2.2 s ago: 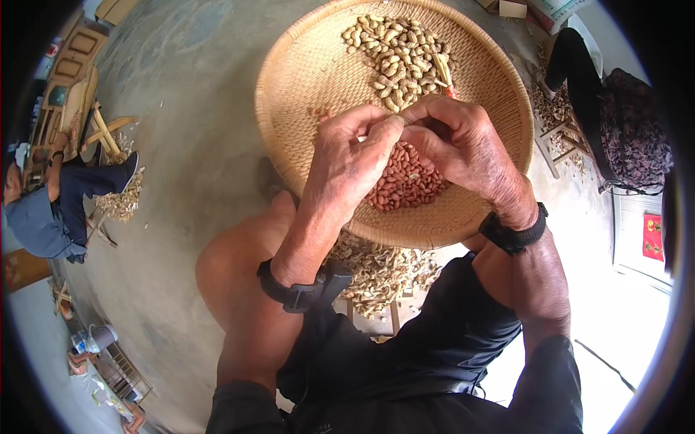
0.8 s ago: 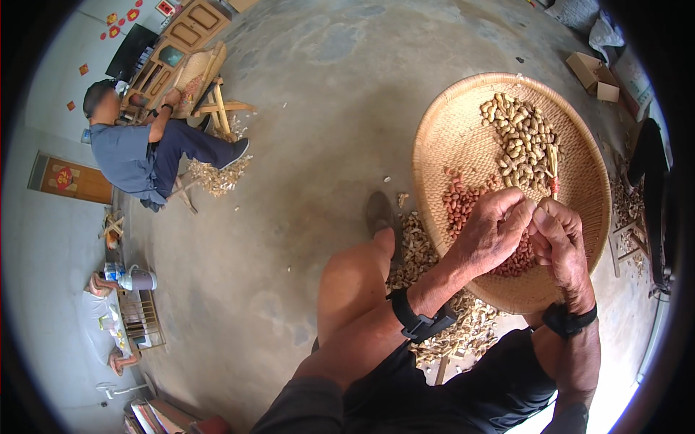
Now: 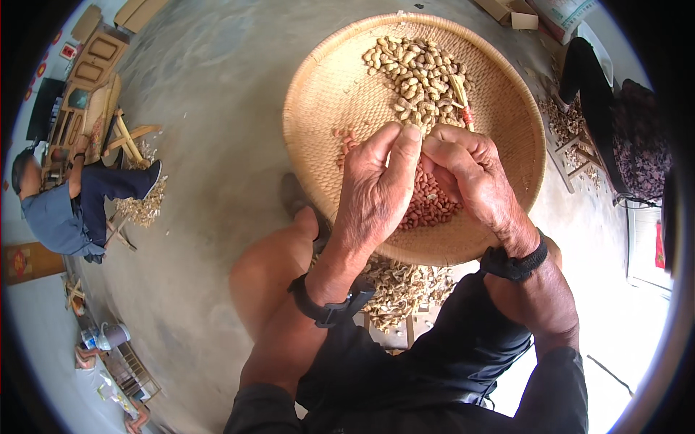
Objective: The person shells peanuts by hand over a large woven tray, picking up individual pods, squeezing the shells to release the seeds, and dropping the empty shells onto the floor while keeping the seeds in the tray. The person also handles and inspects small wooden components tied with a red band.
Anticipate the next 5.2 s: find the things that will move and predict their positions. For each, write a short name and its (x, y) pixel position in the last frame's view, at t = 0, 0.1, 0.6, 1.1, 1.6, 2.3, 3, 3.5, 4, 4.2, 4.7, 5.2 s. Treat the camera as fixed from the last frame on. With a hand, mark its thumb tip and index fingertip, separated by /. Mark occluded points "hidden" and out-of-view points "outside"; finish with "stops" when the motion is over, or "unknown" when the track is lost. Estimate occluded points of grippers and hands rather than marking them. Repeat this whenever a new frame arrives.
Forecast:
peanut pod: hidden hidden (418, 138) (420, 150) (413, 151) (409, 137) hidden hidden hidden hidden hidden hidden
left hand: (419, 129)/(421, 160) (415, 132)/(421, 161) (412, 134)/(428, 148) (413, 139)/(425, 158) (402, 140)/(405, 177) (393, 138)/(410, 157) (424, 149)/(427, 146) (407, 151)/(420, 173) (412, 144)/(414, 161) (413, 154)/(407, 169) (410, 153)/(405, 171) (426, 155)/(439, 156)
right hand: (434, 142)/(425, 169) (436, 142)/(422, 168) (426, 142)/(420, 166) (428, 147)/(424, 173) (428, 142)/(420, 178) (414, 152)/(406, 138) (422, 163)/(418, 156) (417, 175)/(418, 174) (426, 169)/(426, 167) (427, 172)/(429, 168) (423, 171)/(428, 171) (429, 184)/(416, 184)

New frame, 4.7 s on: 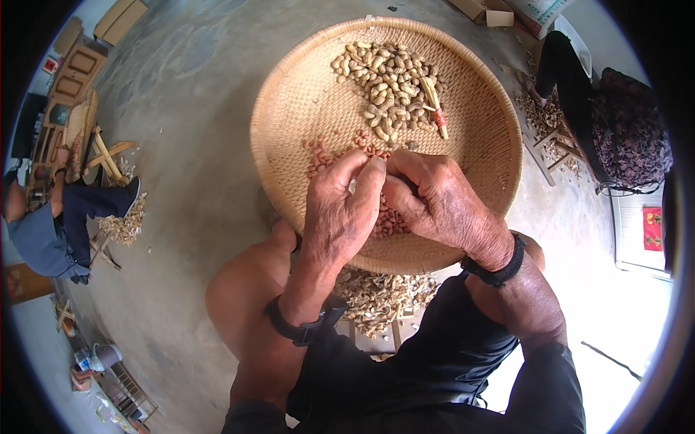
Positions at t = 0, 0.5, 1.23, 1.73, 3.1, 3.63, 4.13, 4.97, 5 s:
peanut pod: hidden hidden hidden (382, 159) hidden hidden (350, 155) hidden hidden
left hand: (378, 164)/(375, 182) (393, 166)/(409, 164) (371, 149)/(387, 163) (368, 150)/(381, 182) (371, 177)/(354, 186) (364, 184)/(347, 199) (339, 144)/(345, 162) (305, 134)/(327, 148) (307, 134)/(328, 149)
right hand: (393, 180)/(398, 180) (399, 195)/(385, 195) (383, 166)/(379, 188) (385, 173)/(388, 204) (390, 190)/(388, 186) (389, 213)/(376, 190) (401, 149)/(402, 153) (397, 139)/(406, 139) (396, 140)/(406, 139)

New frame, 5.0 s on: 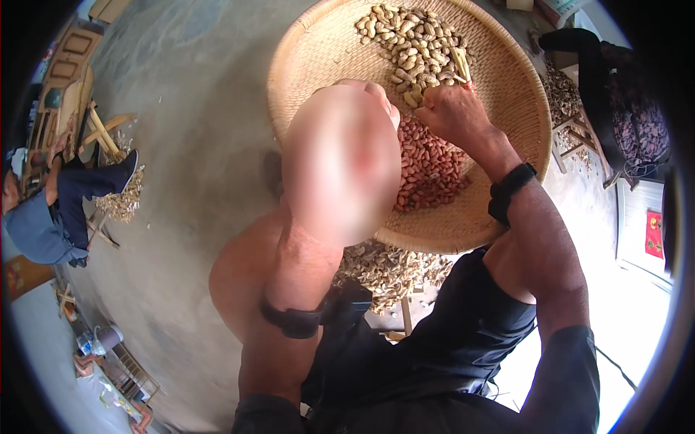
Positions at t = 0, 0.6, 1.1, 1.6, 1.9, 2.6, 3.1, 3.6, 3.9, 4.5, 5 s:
peanut pod: hidden (410, 97) (417, 108) (415, 109) (417, 111) (424, 117) (424, 117) (425, 118) (425, 119) (422, 112) hidden
left hand: (348, 86)/(374, 106) (382, 102)/(388, 124) (408, 107)/(409, 123) (403, 109)/(405, 122) (402, 113)/(412, 118) (406, 110)/(416, 131) (413, 114)/(413, 134) (411, 115)/(423, 132) (411, 111)/(422, 127) (423, 117)/(426, 125) (386, 99)/(400, 108)
right hand: (424, 108)/(434, 109) (417, 99)/(418, 107) (434, 105)/(411, 102) (428, 118)/(413, 111) (432, 118)/(421, 116) (434, 124)/(439, 132) (428, 129)/(428, 132) (438, 118)/(429, 121) (441, 103)/(421, 111) (439, 117)/(419, 109) (443, 81)/(433, 75)

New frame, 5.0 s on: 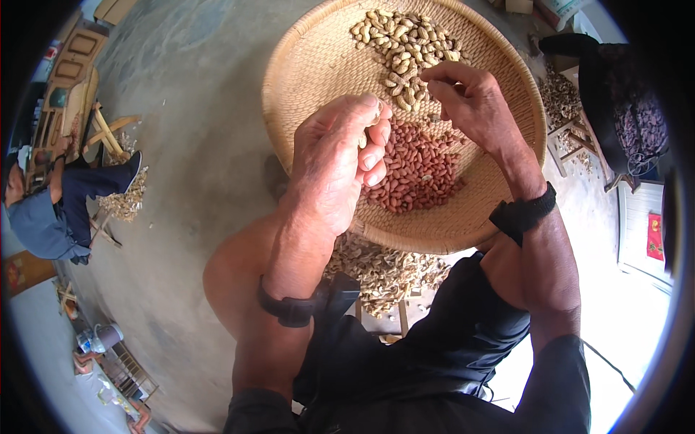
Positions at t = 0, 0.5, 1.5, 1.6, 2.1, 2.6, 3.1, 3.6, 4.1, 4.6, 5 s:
peanut pod: hidden hidden (396, 95) (399, 98) (407, 100) (426, 96) (436, 99) (424, 97) (426, 101) (419, 104) (419, 107)
left hand: (370, 101)/(385, 110) (363, 102)/(380, 104) (374, 105)/(383, 121) (381, 105)/(390, 122) (395, 112)/(406, 119) (418, 116)/(428, 118) (416, 112)/(431, 101) (404, 108)/(414, 92) (410, 106)/(417, 97) (411, 104)/(412, 96) (411, 105)/(418, 103)
right hand: (432, 83)/(423, 78) (427, 102)/(408, 84) (419, 89)/(400, 84) (423, 91)/(401, 87) (413, 102)/(400, 101) (429, 105)/(426, 102) (446, 106)/(437, 110) (429, 113)/(426, 125) (436, 120)/(438, 125) (428, 123)/(421, 122) (431, 126)/(428, 134)

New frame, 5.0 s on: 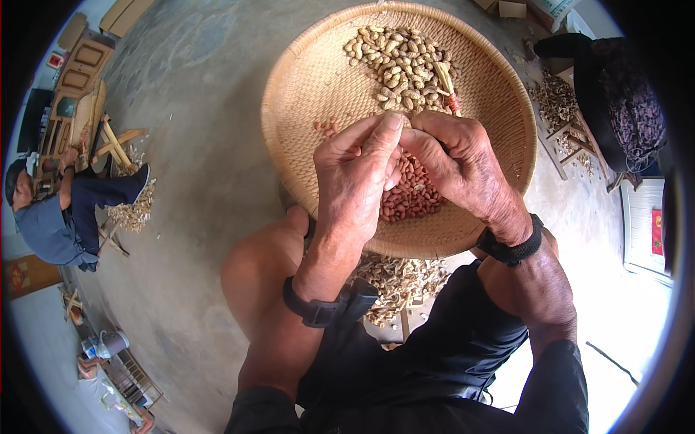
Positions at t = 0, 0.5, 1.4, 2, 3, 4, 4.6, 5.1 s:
peanut pod: (402, 120) (399, 116) (413, 101) (378, 133) (354, 161) hidden hidden hidden
peanut pod: hidden hidden hidden hidden hidden (398, 118) (398, 122) (403, 131)
left hand: (393, 119)/(402, 117) (383, 117)/(397, 119) (389, 143)/(389, 143) (365, 116)/(387, 125) (351, 116)/(351, 144) (389, 125)/(394, 127) (386, 128)/(398, 130) (394, 134)/(402, 136)
right hand: (413, 137)/(411, 145) (411, 126)/(408, 144) (423, 104)/(412, 120) (389, 144)/(392, 137) (414, 118)/(406, 112) (412, 110)/(396, 115) (409, 128)/(398, 126) (418, 134)/(407, 136)

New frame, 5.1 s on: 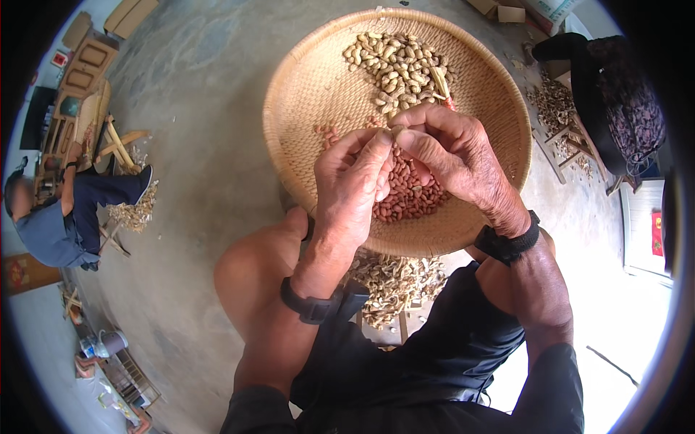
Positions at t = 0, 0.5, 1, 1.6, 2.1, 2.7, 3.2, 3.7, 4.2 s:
peanut pod: (396, 132) (393, 151) (394, 184) (377, 199) hidden hidden (362, 188) (371, 179) hidden
left hand: (388, 136)/(395, 137) (381, 156)/(383, 139) (386, 187)/(385, 169) (359, 187)/(381, 184) (347, 183)/(377, 180) (349, 186)/(365, 195) (343, 174)/(367, 193) (358, 179)/(374, 197) (360, 177)/(377, 192)
right hand: (410, 135)/(400, 137) (412, 152)/(397, 147) (411, 192)/(396, 190) (386, 209)/(382, 218) (380, 205)/(379, 213) (372, 198)/(374, 202) (370, 199)/(363, 196) (383, 186)/(368, 191) (385, 174)/(370, 185)

